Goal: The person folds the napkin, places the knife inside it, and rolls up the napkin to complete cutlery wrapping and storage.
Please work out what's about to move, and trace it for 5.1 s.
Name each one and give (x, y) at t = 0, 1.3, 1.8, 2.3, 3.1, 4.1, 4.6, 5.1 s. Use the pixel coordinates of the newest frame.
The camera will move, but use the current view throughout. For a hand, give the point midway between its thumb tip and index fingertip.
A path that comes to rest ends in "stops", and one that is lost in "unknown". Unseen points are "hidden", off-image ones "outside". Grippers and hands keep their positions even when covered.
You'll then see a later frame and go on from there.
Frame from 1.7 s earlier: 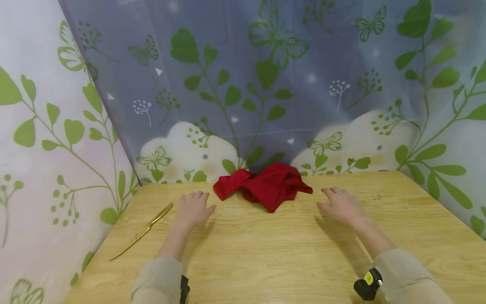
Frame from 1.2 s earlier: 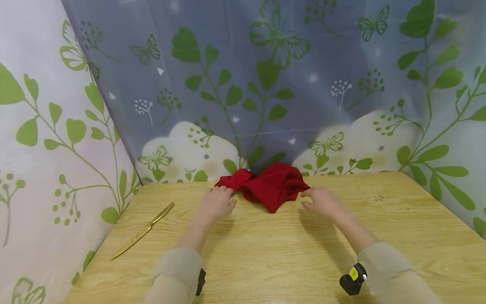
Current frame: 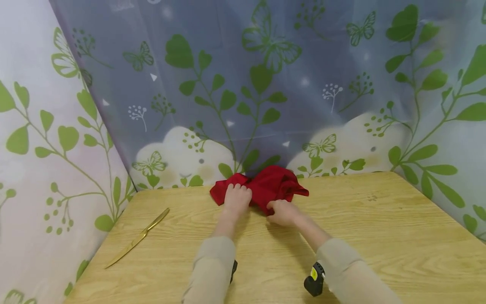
red cloth napkin: (265, 187) (259, 192) (259, 195) (262, 198) (263, 202) (264, 204) (261, 211) (261, 212)
left hand: (246, 194) (237, 177) (229, 180) (231, 197) (237, 206) (261, 188) (270, 189) (264, 189)
right hand: (267, 211) (284, 191) (283, 179) (285, 204) (296, 208) (280, 183) (273, 190) (279, 194)

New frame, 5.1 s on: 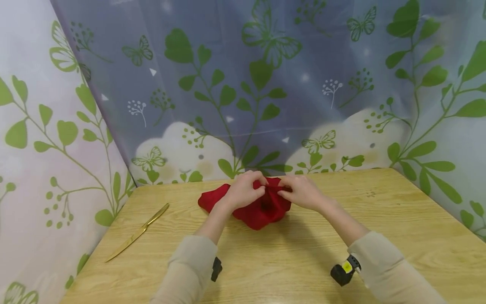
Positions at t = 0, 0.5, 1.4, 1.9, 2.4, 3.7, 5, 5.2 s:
red cloth napkin: (260, 208) (258, 203) (263, 202) (269, 204) (275, 199) (272, 189) (273, 212) (272, 213)
left hand: (263, 185) (259, 180) (248, 175) (239, 184) (237, 186) (162, 157) (190, 159) (192, 164)
right hand: (278, 190) (283, 186) (293, 181) (308, 172) (324, 160) (381, 153) (328, 157) (324, 158)

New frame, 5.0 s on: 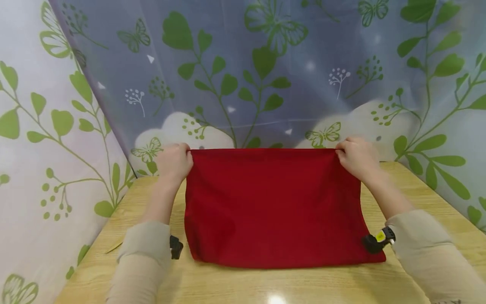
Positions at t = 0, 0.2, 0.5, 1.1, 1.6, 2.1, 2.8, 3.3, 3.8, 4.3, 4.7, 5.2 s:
red cloth napkin: (275, 208) (273, 208) (269, 217) (269, 213) (269, 218) (272, 212) (272, 212) (272, 211) (272, 206) (271, 210) (271, 202) (272, 199)
left hand: (190, 152) (192, 157) (198, 172) (196, 173) (204, 167) (208, 194) (211, 245) (204, 248) (201, 240) (205, 244) (206, 234) (191, 211)
right hand: (333, 151) (328, 152) (318, 165) (319, 166) (314, 162) (313, 190) (346, 238) (357, 230) (351, 215) (344, 212) (348, 191) (348, 168)

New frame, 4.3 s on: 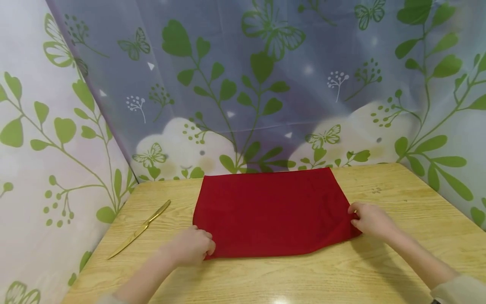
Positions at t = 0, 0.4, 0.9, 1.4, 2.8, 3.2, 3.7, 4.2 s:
red cloth napkin: (272, 214) (272, 206) (273, 202) (272, 212) (273, 214) (274, 212) (274, 203) (274, 198)
left hand: (206, 248) (207, 239) (192, 216) (184, 224) (227, 253) (227, 231) (224, 203) (221, 196)
right hand: (346, 214) (349, 193) (348, 170) (338, 181) (329, 225) (323, 227) (269, 227) (267, 215)

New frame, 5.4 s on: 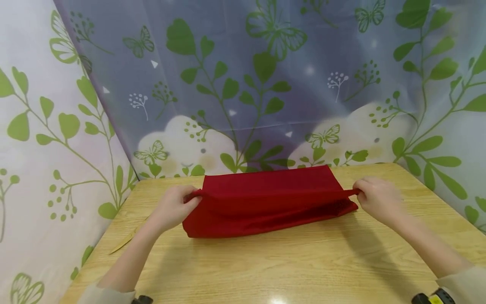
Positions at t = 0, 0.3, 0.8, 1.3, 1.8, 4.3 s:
red cloth napkin: (270, 203) (272, 207) (279, 224) (278, 230) stops
left hand: (203, 198) (201, 216) (200, 254) (197, 286) (210, 279) (221, 250)
right hand: (351, 191) (364, 212) (375, 259) (364, 288) (359, 275) (367, 292)

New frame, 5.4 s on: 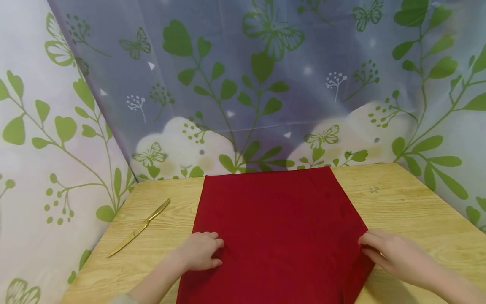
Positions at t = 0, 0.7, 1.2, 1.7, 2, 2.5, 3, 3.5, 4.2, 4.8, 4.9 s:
red cloth napkin: (277, 231) (272, 232) (266, 233) (263, 233) (257, 231) (249, 224) (241, 218) (240, 214) stops
left hand: (223, 251) (238, 241) (261, 206) (260, 206) (245, 193) (233, 178) (219, 167) (215, 162) (217, 168) (218, 169) (219, 171)
right hand: (357, 246) (303, 215) (278, 209) (269, 204) (275, 231) (277, 252) (270, 247) (263, 246) stops

